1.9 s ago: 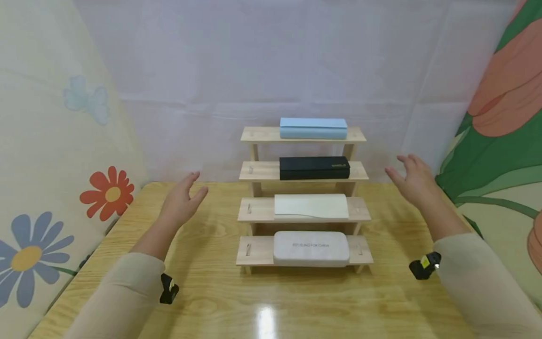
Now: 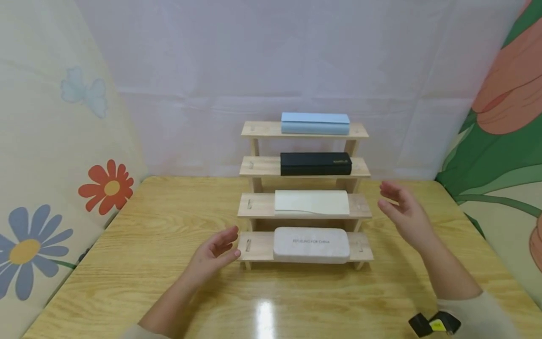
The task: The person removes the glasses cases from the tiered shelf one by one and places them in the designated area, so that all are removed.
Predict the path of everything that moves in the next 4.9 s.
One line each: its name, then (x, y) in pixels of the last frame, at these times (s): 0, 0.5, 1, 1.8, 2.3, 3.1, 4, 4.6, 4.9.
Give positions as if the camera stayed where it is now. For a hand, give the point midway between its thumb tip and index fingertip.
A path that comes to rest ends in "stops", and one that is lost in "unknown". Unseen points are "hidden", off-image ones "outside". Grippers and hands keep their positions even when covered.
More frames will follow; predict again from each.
white rounded glasses case with lettering: (312, 244) (312, 244) (312, 244) (312, 244) (311, 243) (312, 243) (325, 244) (356, 228) (374, 215)
left hand: (223, 239) (226, 245) (226, 249) stops
right hand: (361, 190) (350, 207) (337, 226) (319, 238) (304, 241) (301, 244) (316, 243) (347, 227) (366, 217)

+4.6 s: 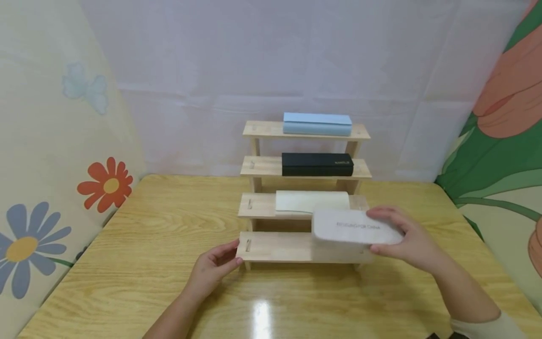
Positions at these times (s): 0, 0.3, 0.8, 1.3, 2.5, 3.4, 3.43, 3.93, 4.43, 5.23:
white rounded glasses case with lettering: (357, 229) (376, 217) (402, 206) (422, 204) (415, 231) (412, 233) (412, 233) (411, 228) (412, 223) hidden
right hand: (348, 228) (367, 219) (393, 208) (411, 205) (407, 229) (402, 233) (401, 233) (401, 229) (406, 225) unknown

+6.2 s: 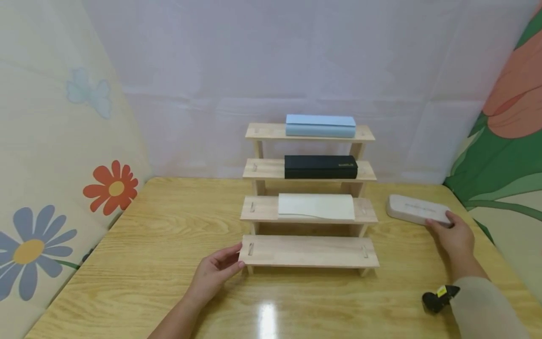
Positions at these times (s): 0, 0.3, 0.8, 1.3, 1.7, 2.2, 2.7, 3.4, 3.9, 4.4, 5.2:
right hand: (420, 213) (420, 212) (418, 205) (409, 200) (403, 198) (394, 198) (376, 199) (345, 203) (330, 204) (320, 203) (308, 206)

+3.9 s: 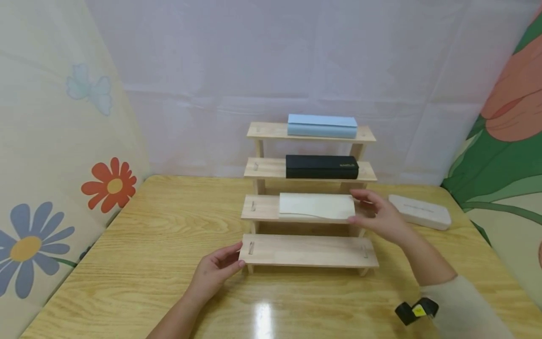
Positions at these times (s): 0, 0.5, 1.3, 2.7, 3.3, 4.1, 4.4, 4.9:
cream flap glasses case: (317, 206) (317, 206) (317, 207) (322, 205) (336, 205) (362, 203) (375, 201) (392, 199)
right hand: (330, 204) (320, 203) (309, 205) (311, 204) (325, 205) (352, 202) (365, 201) (382, 200)

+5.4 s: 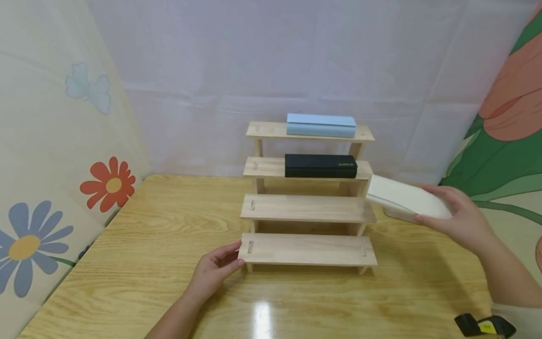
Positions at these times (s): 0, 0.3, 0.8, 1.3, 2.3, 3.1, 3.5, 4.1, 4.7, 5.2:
cream flap glasses case: (409, 200) (420, 201) (428, 210) (423, 218) (415, 231) (413, 233) (414, 234) (416, 231) stops
right hand: (399, 200) (410, 202) (417, 210) (412, 220) (403, 231) (401, 235) (401, 235) (406, 233) (420, 234) (426, 233)

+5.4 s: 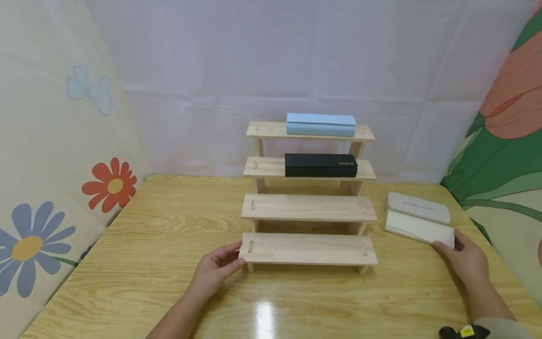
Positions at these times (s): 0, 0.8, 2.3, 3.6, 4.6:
white rounded glasses case with lettering: (418, 208) (415, 202) (409, 196) stops
cream flap glasses case: (420, 229) (420, 223) (418, 216) stops
right hand: (427, 231) (427, 225) (426, 214) (386, 172) (338, 160)

